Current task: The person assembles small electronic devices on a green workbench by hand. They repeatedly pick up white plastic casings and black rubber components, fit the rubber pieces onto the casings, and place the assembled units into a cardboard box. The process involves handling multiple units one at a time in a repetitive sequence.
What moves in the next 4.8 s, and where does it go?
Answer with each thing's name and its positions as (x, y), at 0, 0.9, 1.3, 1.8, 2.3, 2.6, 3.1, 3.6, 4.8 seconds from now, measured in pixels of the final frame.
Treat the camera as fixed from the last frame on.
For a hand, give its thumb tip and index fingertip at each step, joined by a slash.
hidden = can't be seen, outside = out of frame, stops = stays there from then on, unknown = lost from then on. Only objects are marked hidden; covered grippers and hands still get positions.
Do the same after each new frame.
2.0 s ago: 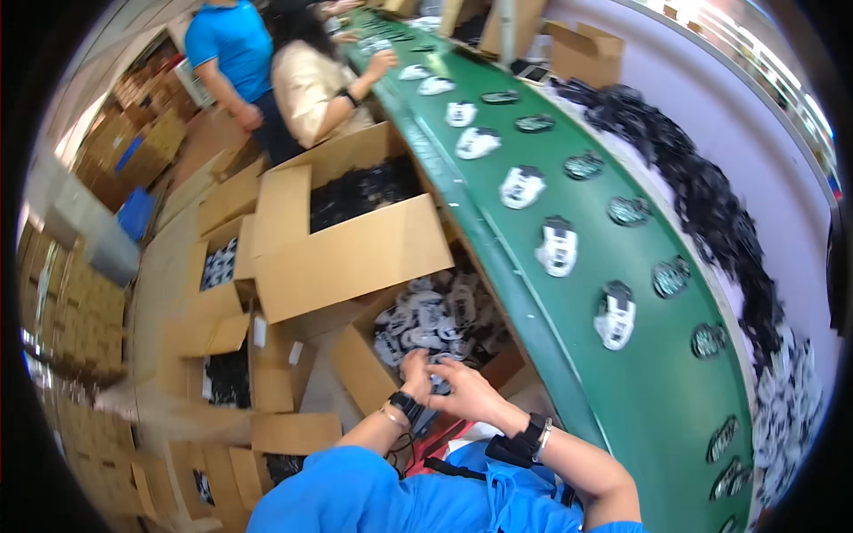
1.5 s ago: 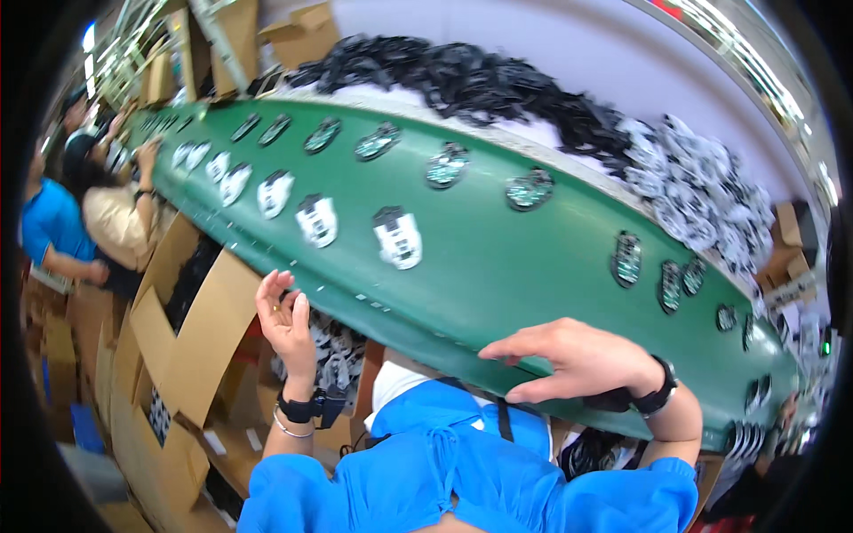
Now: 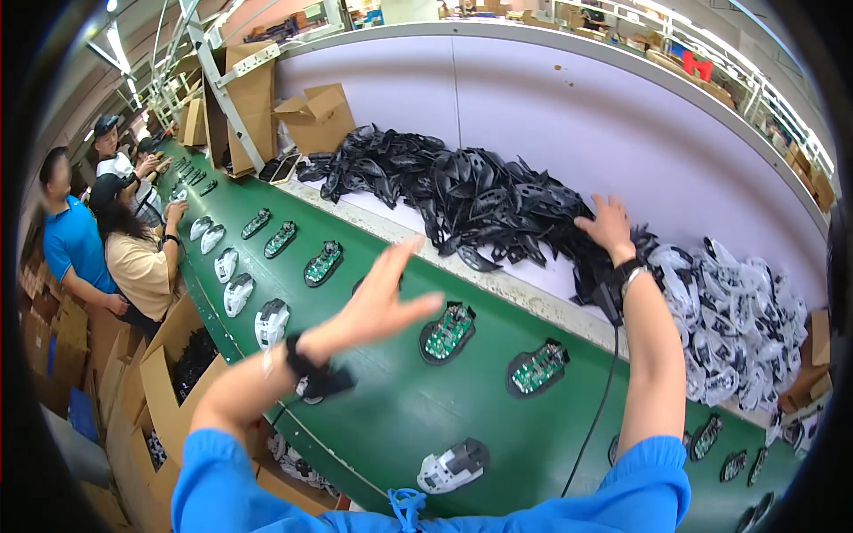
white and grey mouse casing: (453, 466) (453, 466) (453, 466) (453, 466) (453, 466) (453, 466) (453, 466) (480, 476) (475, 474)
curved black side piece: hidden hidden hidden hidden hidden hidden (602, 393) (540, 495) (515, 500)
left hand: (435, 307)/(418, 242) (526, 214)/(500, 187) (490, 216)/(480, 201) (486, 299)/(489, 263) (488, 309)/(492, 276) (420, 361)/(427, 328) (416, 477)/(415, 445) (470, 496)/(463, 458) (460, 492)/(480, 435)
right hand: (583, 222)/(597, 195) (544, 272)/(541, 229) (584, 274)/(582, 252) (526, 289)/(520, 272) (624, 289)/(620, 270) (622, 267)/(623, 250) (616, 410)/(623, 377) (551, 486)/(556, 454) (509, 513)/(525, 490)

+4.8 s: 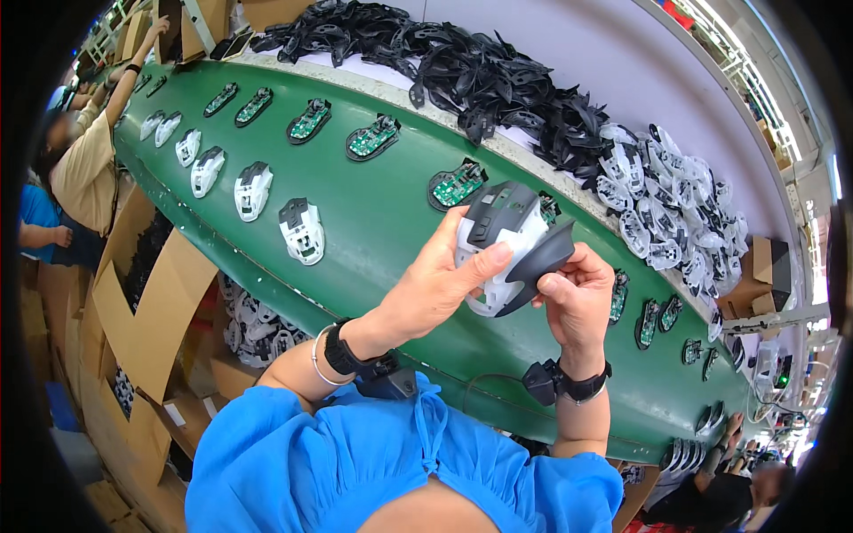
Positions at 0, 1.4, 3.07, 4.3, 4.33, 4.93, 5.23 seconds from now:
white and grey mouse casing: (500, 245) (499, 251) (437, 241) (451, 268) (452, 269) (437, 238) (443, 233)
curved black side piece: hidden hidden hidden (482, 210) (483, 211) (515, 263) (499, 278)
left hand: (503, 243)/(496, 213) (497, 313)/(479, 217) (399, 215)/(439, 224) (445, 306)/(463, 224) (447, 307)/(462, 224) (421, 247)/(437, 200) (446, 262)/(435, 189)
right hand: (538, 280)/(546, 257) (529, 290)/(542, 222) (430, 265)/(426, 195) (505, 217)/(511, 176) (509, 218)/(516, 183) (520, 262)/(522, 238) (495, 284)/(509, 261)

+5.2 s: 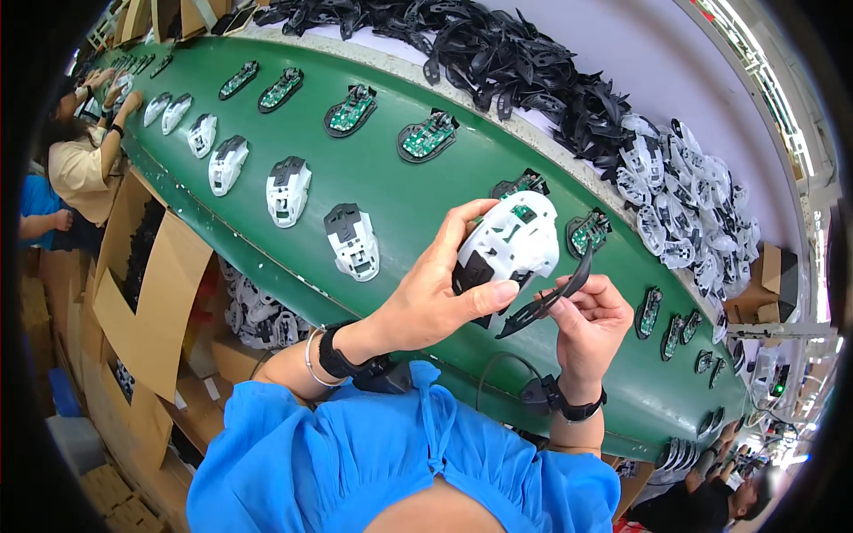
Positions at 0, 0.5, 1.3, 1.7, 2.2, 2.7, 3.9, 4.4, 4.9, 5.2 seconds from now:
white and grey mouse casing: (508, 253) (487, 242) (476, 237) (467, 230) (466, 268) (452, 294) (447, 280) (647, 343) (636, 366) (629, 380)
curved black side piece: (553, 296) (535, 266) (493, 262) (492, 249) (462, 309) (436, 336) (435, 295) hidden hidden hidden
left hand: (516, 288)/(496, 203) (504, 310)/(479, 198) (481, 311)/(469, 207) (471, 283)/(449, 199) (452, 328)/(464, 229) (433, 349)/(453, 254) (421, 320)/(434, 279) (368, 272)/(378, 227) (362, 267)/(366, 227) (355, 267)/(357, 227)
right hand: (550, 301)/(563, 280) (518, 288)/(538, 276) (491, 281)/(511, 255) (483, 266)/(504, 256) (481, 313)/(497, 219) (449, 348)/(486, 254) (449, 298)/(449, 264) (633, 349)/(661, 344) (594, 197)/(605, 178) (551, 110)/(559, 111)

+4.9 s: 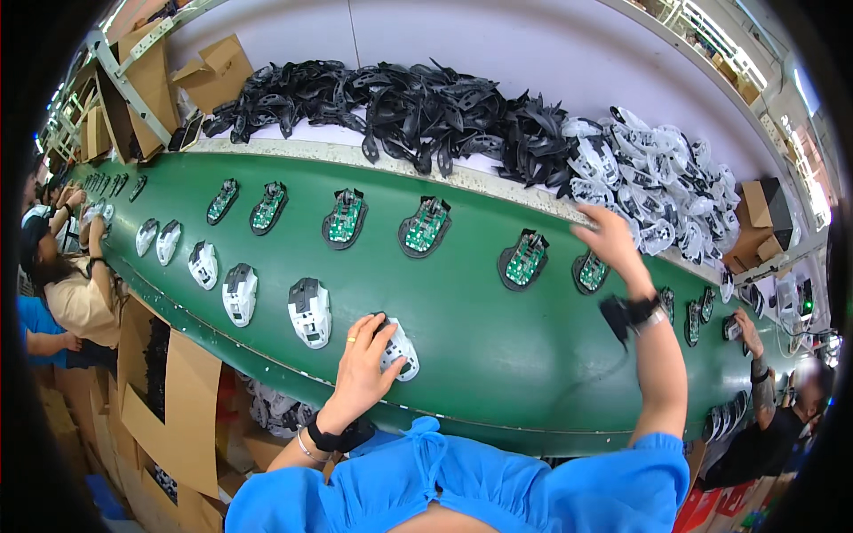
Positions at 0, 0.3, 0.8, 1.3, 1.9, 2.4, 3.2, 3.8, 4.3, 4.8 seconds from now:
white and grey mouse casing: (395, 348) (392, 346) (391, 353) (432, 322) (439, 327) (429, 335) (409, 316) (408, 307) (394, 315) (373, 351)
curved black side piece: hidden hidden (508, 344) (487, 360) (501, 318) (490, 339) (468, 317) (463, 307) (453, 323) (408, 377)
left hand: (400, 361)/(394, 327) (395, 364)/(386, 329) (371, 348)/(390, 306) (442, 343)/(432, 297) (452, 321)/(430, 284) (432, 316)/(422, 279) (450, 366)/(398, 257) (445, 359)/(399, 259) (424, 359)/(396, 274) (382, 392)/(379, 314)
right hand: (580, 232)/(584, 209) (517, 160)/(525, 156) (520, 322)/(510, 321) (492, 354)/(504, 355) (515, 321)/(514, 305) (498, 354)/(493, 327) (470, 333)/(478, 314) (437, 331)/(448, 280) (421, 342)/(439, 276) (398, 385)/(410, 286)

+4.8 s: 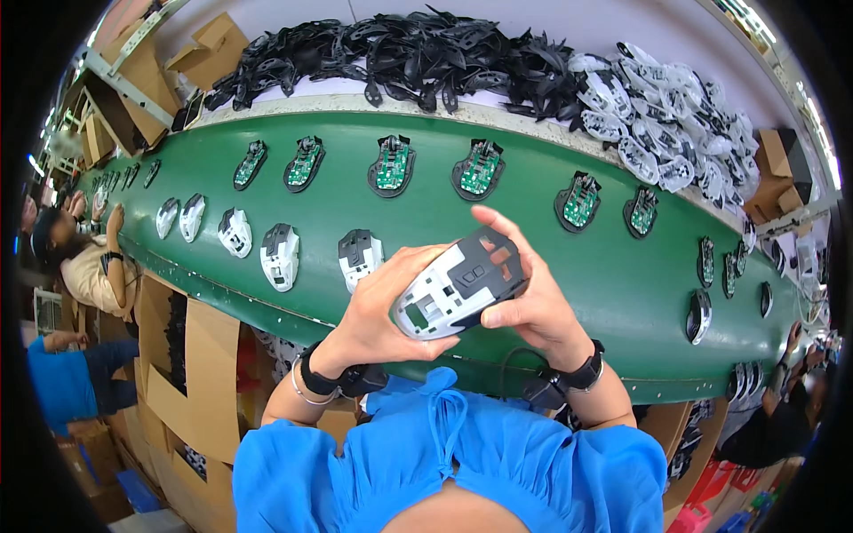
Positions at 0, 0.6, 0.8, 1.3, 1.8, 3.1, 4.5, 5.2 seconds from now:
white and grey mouse casing: (457, 284) (473, 282) (462, 293) (405, 232) (373, 251) (384, 232) (386, 205) (383, 248)
curved black side piece: hidden hidden hidden hidden hidden (507, 187) (442, 216) (397, 282)
left hand: (452, 333)/(448, 248) (463, 338)/(463, 248) (455, 336)/(453, 257) (385, 212)/(430, 214) (374, 245)/(401, 240) (386, 239)/(416, 182) (419, 261)/(365, 166) (411, 299)/(380, 210)
right hand: (476, 321)/(474, 220) (477, 330)/(486, 227) (463, 334)/(475, 240) (421, 278)/(387, 228) (486, 82)/(481, 65) (506, 188)/(509, 165) (431, 240)/(445, 194) (404, 288)/(402, 202)

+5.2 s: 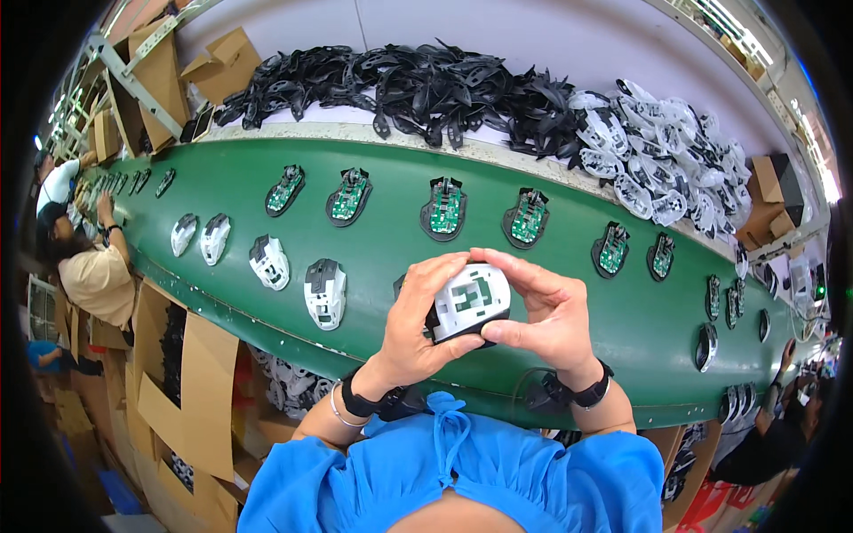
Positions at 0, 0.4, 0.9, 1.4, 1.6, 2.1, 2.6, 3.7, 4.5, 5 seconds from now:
white and grey mouse casing: (468, 300) (458, 297) (472, 309) (567, 287) (680, 332) hidden hidden (666, 362) stops
white and grey mouse casing: (406, 292) (406, 292) (406, 292) (406, 292) (429, 314) (438, 293) (437, 294) (437, 243) (450, 266) (444, 261)
curved black side piece: (477, 329) (466, 327) (471, 329) (561, 301) hidden hidden hidden hidden hidden hidden
curved black side piece: hidden hidden hidden hidden hidden hidden hidden (524, 238) (489, 271) (484, 272)
left hand: (483, 343)/(461, 263) (476, 339)/(456, 259) (462, 355)/(463, 297) (454, 329)/(458, 268) (436, 336)/(437, 291) (431, 326)/(451, 299) (439, 320)/(430, 282) (442, 268)/(440, 226) (435, 276)/(453, 243) (425, 270)/(445, 238)
right hand: (485, 335)/(485, 258) (480, 319)/(482, 259) (484, 337)/(470, 288) (570, 310)/(579, 273) (674, 337)/(695, 325) (576, 183)/(575, 164) (548, 144)/(547, 136) (535, 246)/(535, 232) (495, 285)/(500, 255) (488, 286)/(496, 257)

